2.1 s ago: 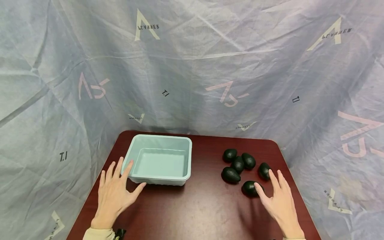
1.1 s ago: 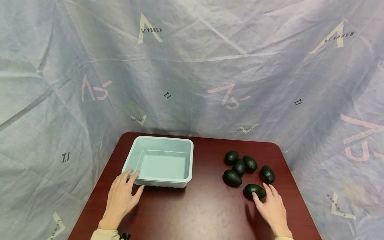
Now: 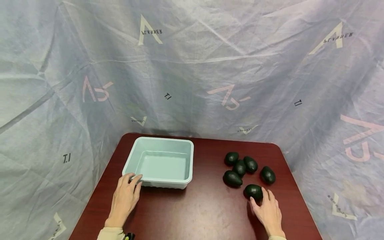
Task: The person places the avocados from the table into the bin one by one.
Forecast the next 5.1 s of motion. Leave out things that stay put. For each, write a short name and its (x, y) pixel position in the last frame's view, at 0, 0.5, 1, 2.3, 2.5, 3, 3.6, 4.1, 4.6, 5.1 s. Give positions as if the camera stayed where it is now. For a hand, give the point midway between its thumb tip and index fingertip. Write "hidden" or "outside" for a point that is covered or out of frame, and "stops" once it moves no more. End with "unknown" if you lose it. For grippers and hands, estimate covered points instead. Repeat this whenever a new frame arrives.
dark green avocado: (254, 193) (253, 193) (252, 193) (251, 192) (251, 192) (255, 189) (257, 184) (258, 181) (257, 176) (249, 172)
right hand: (258, 193) (255, 191) (254, 191) (253, 191) (253, 192) (256, 189) (257, 183) (258, 180) (257, 175) (249, 172)

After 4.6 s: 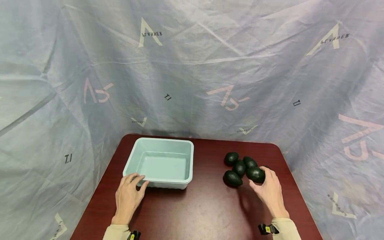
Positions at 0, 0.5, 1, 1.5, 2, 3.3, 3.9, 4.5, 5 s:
dark green avocado: (256, 175) (249, 171) (242, 169) (234, 170) (224, 171) (196, 169) (185, 170) (179, 170) (175, 169)
right hand: (256, 175) (249, 171) (241, 170) (233, 169) (224, 170) (195, 169) (184, 170) (178, 169) (176, 169)

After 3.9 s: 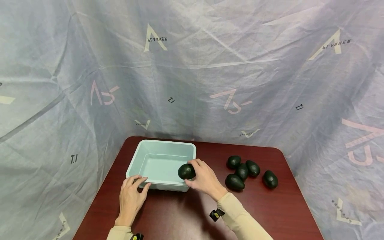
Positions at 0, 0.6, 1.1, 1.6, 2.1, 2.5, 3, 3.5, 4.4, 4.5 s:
dark green avocado: (188, 171) (182, 171) (178, 170) (181, 174) stops
right hand: (187, 172) (180, 171) (178, 171) (176, 171) (177, 170) (180, 168) (183, 167) (191, 165) (198, 169) (200, 170)

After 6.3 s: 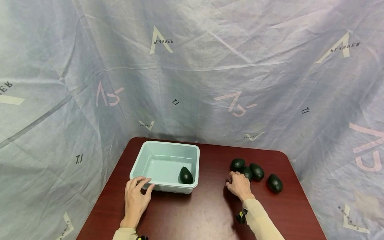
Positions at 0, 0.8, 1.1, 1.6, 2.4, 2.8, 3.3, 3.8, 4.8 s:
dark green avocado: (238, 185) (235, 186) (235, 186) (235, 185) (232, 180) (227, 175) (222, 170) (216, 167) (193, 165)
right hand: (229, 180) (229, 186) (230, 186) (230, 185) (224, 178) (218, 173) (214, 168) (207, 166) (184, 165)

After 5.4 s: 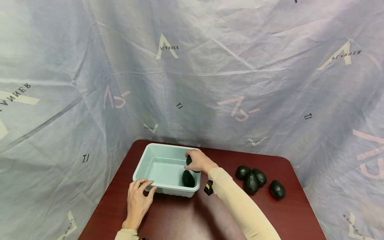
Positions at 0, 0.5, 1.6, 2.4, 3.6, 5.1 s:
dark green avocado: (193, 163) (187, 171) stops
right hand: (185, 162) (186, 158) (197, 159) (209, 165) (233, 172) (250, 179)

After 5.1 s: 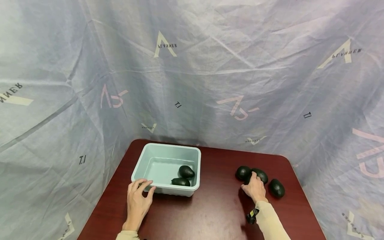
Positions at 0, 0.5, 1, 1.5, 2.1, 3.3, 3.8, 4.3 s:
dark green avocado: (252, 183) (253, 182) (252, 179) (250, 176) (247, 171) (227, 162) (219, 159) (209, 158)
right hand: (249, 178) (249, 180) (249, 177) (248, 173) (244, 169) (225, 161) (216, 158) (206, 157)

